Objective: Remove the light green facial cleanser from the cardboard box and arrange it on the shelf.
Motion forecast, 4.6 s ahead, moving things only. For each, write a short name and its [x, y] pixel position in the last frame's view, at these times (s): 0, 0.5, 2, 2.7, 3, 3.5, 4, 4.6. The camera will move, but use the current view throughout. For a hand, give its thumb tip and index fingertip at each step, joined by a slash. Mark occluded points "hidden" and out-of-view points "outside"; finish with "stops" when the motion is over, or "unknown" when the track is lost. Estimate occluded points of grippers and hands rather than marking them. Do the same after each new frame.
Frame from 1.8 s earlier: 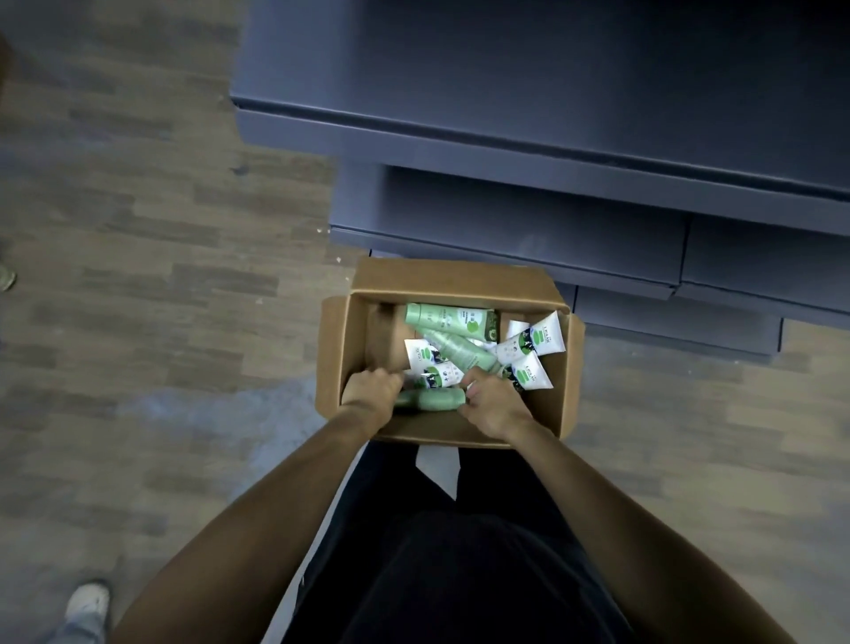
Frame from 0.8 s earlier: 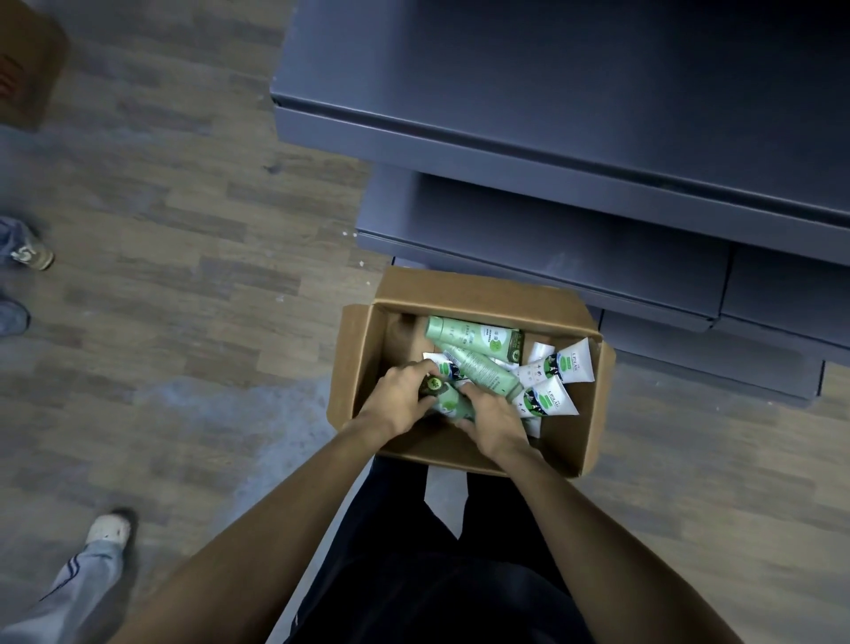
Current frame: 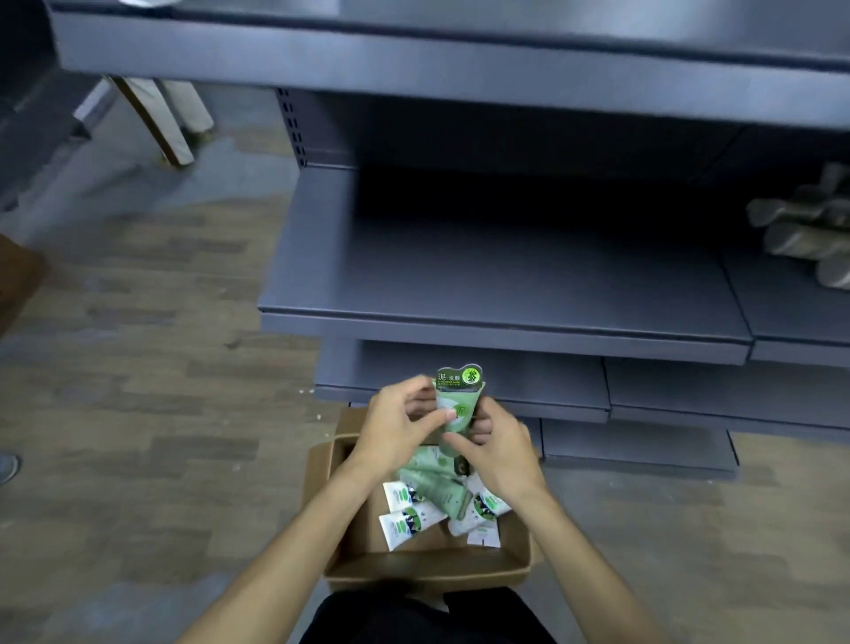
light green cleanser tube: [457, 401] [475, 303] outside outside outside outside outside outside
left hand: [454, 415]/[454, 396] [479, 313]/[480, 280] outside outside outside outside outside outside
right hand: [443, 438]/[453, 413] [465, 357]/[481, 327] outside outside outside outside outside outside

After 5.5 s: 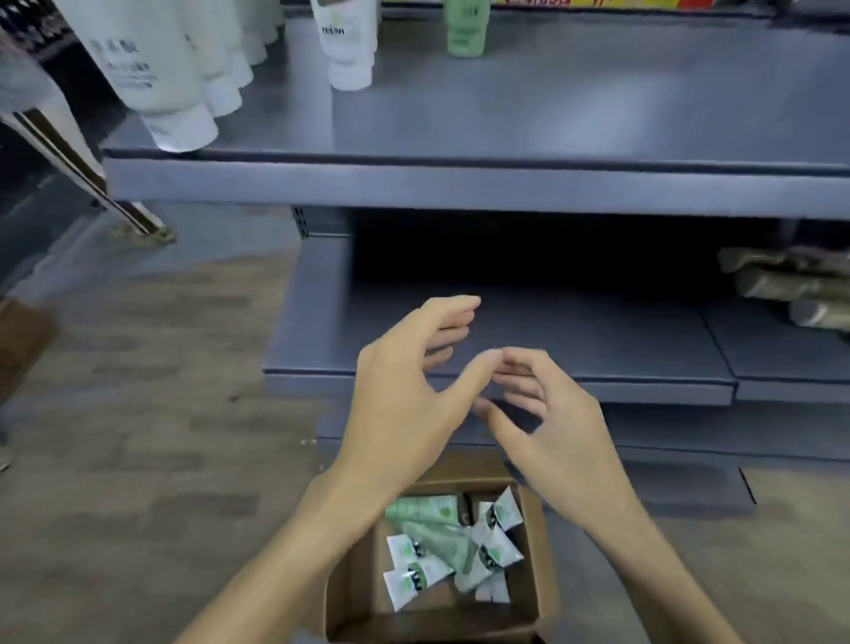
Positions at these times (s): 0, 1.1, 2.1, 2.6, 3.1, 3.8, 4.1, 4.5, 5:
light green cleanser tube: [428, 510] [428, 510] [433, 521] [444, 496] [460, 413] [531, 4] outside outside outside
left hand: [496, 352]/[482, 298] [425, 535]/[415, 515] [417, 563]/[410, 545] [450, 551]/[436, 524] [460, 452]/[451, 413] [515, 171]/[506, 89] [522, 49]/outside [517, 53]/[513, 7] [508, 29]/outside
right hand: [471, 404]/[486, 354] [444, 538]/[465, 520] [452, 514]/[460, 505] [448, 494]/[456, 476] [468, 409]/[473, 379] outside outside outside outside

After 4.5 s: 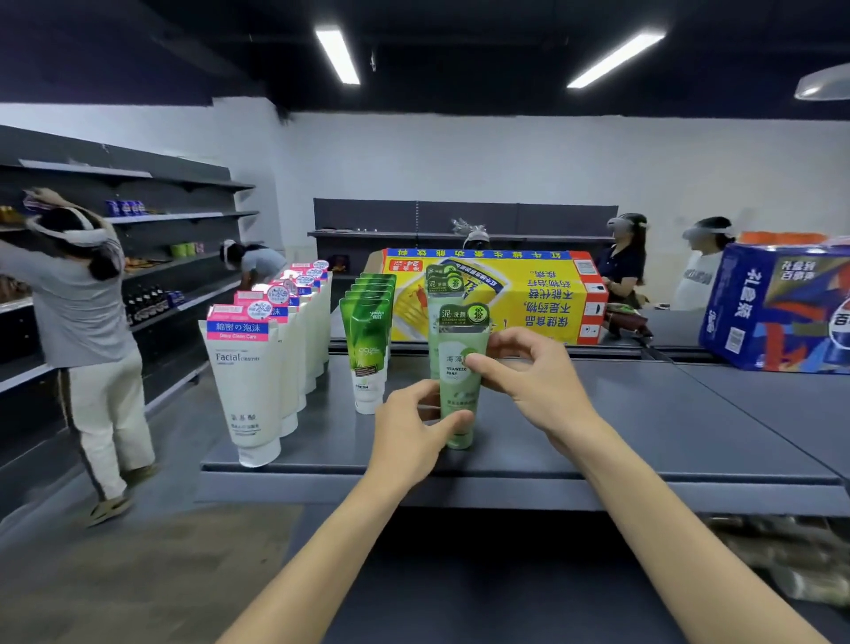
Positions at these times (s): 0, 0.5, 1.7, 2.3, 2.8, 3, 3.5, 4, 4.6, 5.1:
light green cleanser tube: [461, 372] [456, 355] [447, 336] stops
left hand: [468, 413]/[464, 390] [464, 391]/[457, 373] [455, 373]/[440, 359] [455, 369]/[440, 354] [462, 375]/[430, 350] [464, 385]/[441, 359] [469, 402]/[453, 380] [479, 557]/[470, 531] outside outside
right hand: [469, 361]/[480, 353] [460, 346]/[472, 339] [447, 331]/[462, 326] [449, 327]/[463, 322] [457, 332]/[473, 326] [467, 342]/[480, 333] [470, 368]/[483, 358] [469, 512]/[477, 497] outside outside

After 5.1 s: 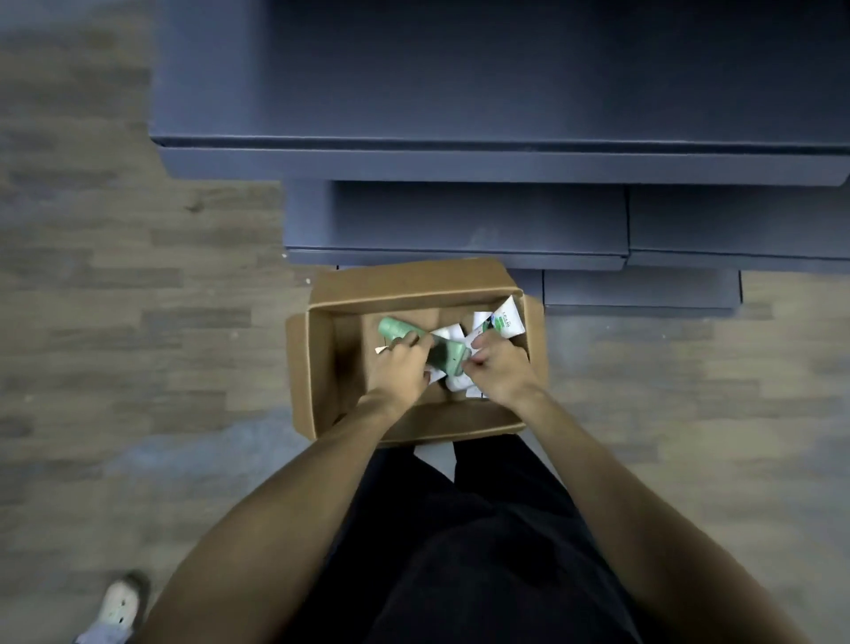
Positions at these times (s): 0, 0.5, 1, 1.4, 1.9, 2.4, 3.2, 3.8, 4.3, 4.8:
light green cleanser tube: [428, 345] [426, 321] [424, 316] [444, 315] [421, 321] [440, 255] hidden hidden hidden hidden
left hand: [424, 373]/[428, 346] [438, 385]/[442, 350] [424, 357]/[437, 341] [441, 327]/[438, 315] [429, 319]/[425, 300] [438, 249]/[434, 219] unknown
right hand: [467, 362]/[473, 350] [463, 387]/[468, 372] [465, 389]/[469, 376] [447, 372]/[460, 350] [428, 357]/[437, 334] [436, 295]/[447, 264] unknown

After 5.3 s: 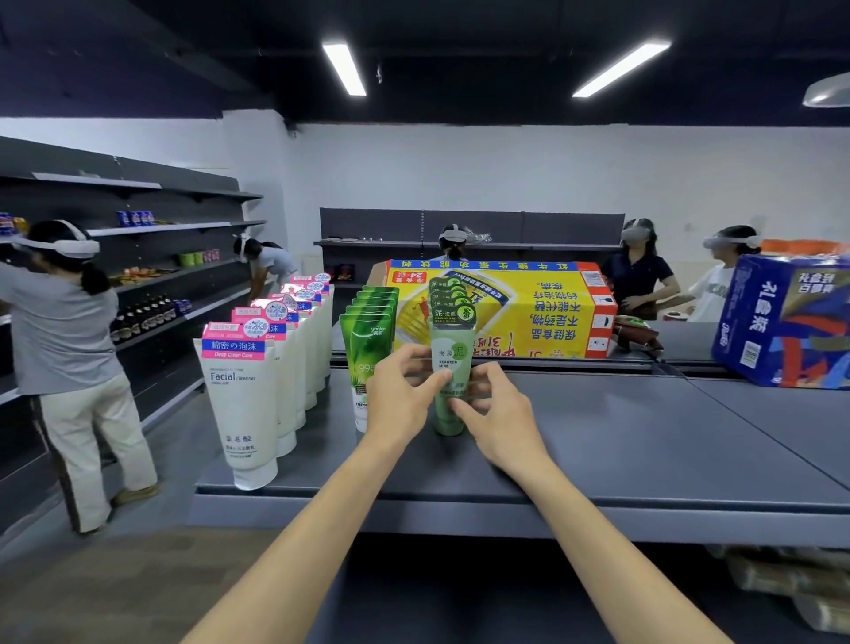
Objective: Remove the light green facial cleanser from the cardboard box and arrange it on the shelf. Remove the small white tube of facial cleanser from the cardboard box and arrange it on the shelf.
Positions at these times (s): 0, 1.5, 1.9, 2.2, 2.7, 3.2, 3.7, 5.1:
small white cleanser tube with cow print: outside outside outside outside outside outside outside [570, 407]
left hand: [448, 373]/[441, 357] outside/[487, 639] outside outside outside outside outside [569, 472]/[556, 431]
right hand: [450, 400]/[463, 384] outside outside outside outside outside outside [577, 377]/[577, 349]

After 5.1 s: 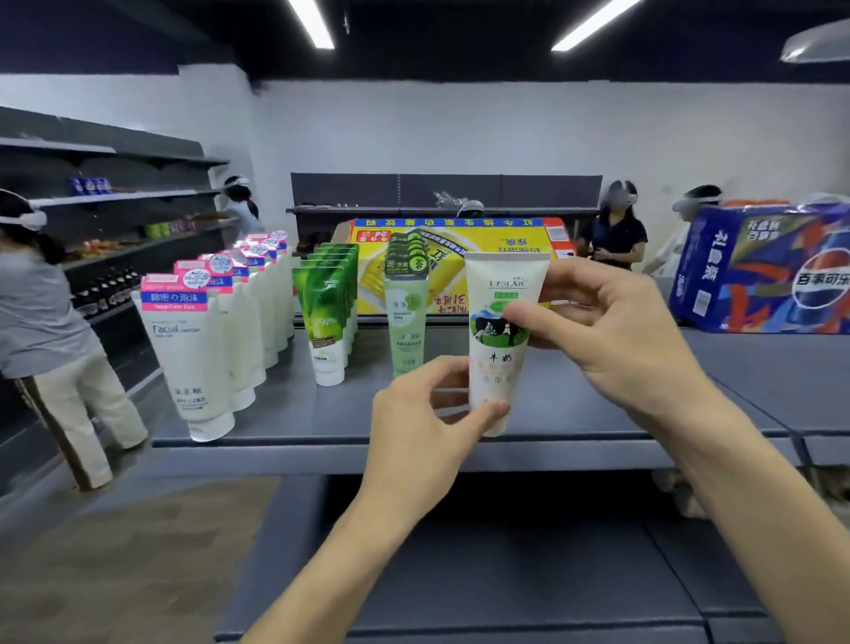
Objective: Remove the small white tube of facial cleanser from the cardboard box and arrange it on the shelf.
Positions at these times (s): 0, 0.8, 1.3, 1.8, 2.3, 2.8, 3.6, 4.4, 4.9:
small white cleanser tube with cow print: [499, 339] [483, 296] [475, 282] [476, 284] [477, 280] [481, 281] [460, 287] hidden hidden
left hand: [505, 404]/[495, 367] [483, 330]/[482, 319] [476, 312]/[475, 305] [476, 314]/[472, 304] [489, 314]/[472, 296] [502, 327]/[476, 298] [495, 396]/[477, 349] outside outside
right hand: [508, 311]/[510, 284] [485, 277]/[489, 268] [475, 264]/[481, 261] [477, 265]/[482, 261] [477, 265]/[480, 259] [477, 265]/[489, 250] [471, 326]/[486, 308] outside outside

